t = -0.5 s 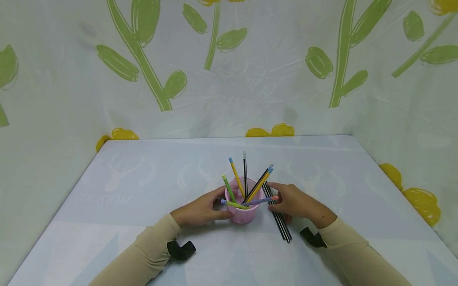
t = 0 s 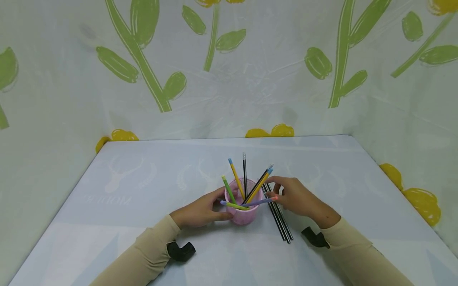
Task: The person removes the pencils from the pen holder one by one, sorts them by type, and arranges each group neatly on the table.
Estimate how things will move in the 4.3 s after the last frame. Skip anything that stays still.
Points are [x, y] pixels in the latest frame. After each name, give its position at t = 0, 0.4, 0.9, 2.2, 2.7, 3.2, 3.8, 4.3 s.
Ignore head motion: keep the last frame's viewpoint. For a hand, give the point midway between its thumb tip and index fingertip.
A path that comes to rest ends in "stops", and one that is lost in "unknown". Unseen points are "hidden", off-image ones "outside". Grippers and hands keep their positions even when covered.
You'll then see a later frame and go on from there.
black striped pencil: [258, 185] [258, 185] [257, 185] [260, 188] [260, 188] [260, 188] [266, 180] [287, 163]
right hand: [264, 190] [264, 185] [263, 185] [262, 183] [258, 190] [259, 189] [268, 177] [291, 157]

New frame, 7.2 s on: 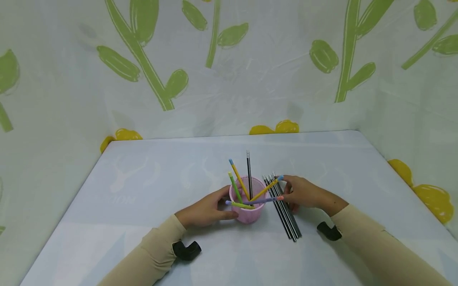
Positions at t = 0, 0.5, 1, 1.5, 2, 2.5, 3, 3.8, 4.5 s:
black striped pencil: [250, 176] [250, 176] [250, 176] [250, 176] [250, 176] [249, 176] [250, 176] [251, 175] [259, 170]
right hand: [276, 191] [275, 192] [273, 183] [259, 178] [250, 178] [244, 181] [244, 182] [248, 178] [256, 169]

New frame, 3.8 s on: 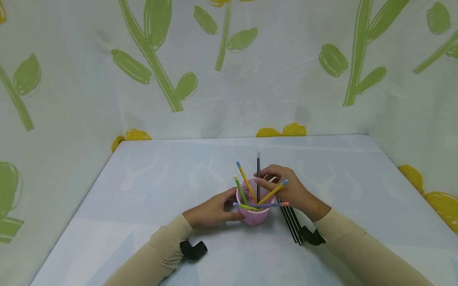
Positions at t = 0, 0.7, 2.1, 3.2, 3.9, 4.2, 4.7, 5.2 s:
black striped pencil: [258, 177] [266, 173] [304, 165] [298, 200] [302, 205] [302, 207] [304, 216] [304, 216]
right hand: [255, 180] [263, 171] [301, 153] [288, 187] [290, 192] [288, 195] [286, 190] [267, 195]

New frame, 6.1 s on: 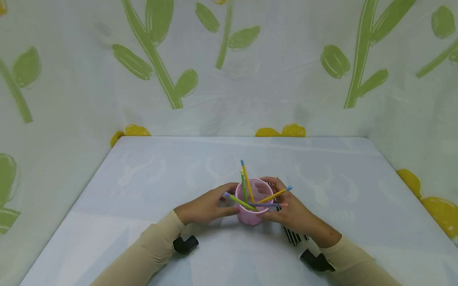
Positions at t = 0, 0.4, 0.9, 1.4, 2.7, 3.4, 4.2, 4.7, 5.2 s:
lime green pencil with purple eraser: [240, 202] [240, 202] [242, 199] [242, 198] [239, 191] [227, 180] [216, 178] [219, 185] [219, 191]
left hand: [242, 199] [237, 195] [238, 199] [241, 200] [235, 186] [221, 169] [212, 162] [217, 171] [219, 181]

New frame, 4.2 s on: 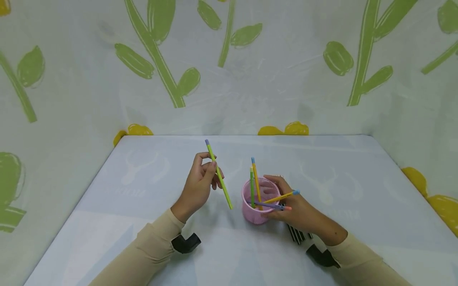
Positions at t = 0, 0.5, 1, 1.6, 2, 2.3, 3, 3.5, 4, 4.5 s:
lime green pencil with purple eraser: [219, 175] [221, 183] [221, 189] [219, 194] [217, 198] stops
left hand: [215, 160] [219, 170] [222, 180] [220, 186] [219, 189] [223, 181] [250, 177] [252, 180] stops

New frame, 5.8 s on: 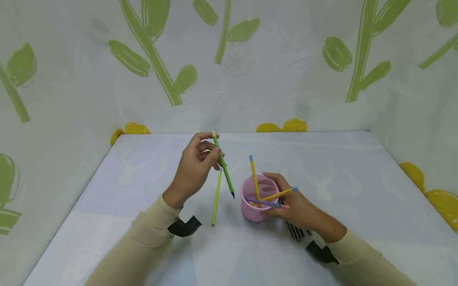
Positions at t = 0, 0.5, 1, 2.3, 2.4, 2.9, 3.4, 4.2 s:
green pencil with yellow eraser: [223, 164] [220, 172] [218, 179] [216, 189] [216, 190] [215, 191] [217, 203] [217, 203]
left hand: [218, 144] [220, 150] [219, 158] [218, 172] [218, 173] [218, 174] [222, 166] [250, 173]

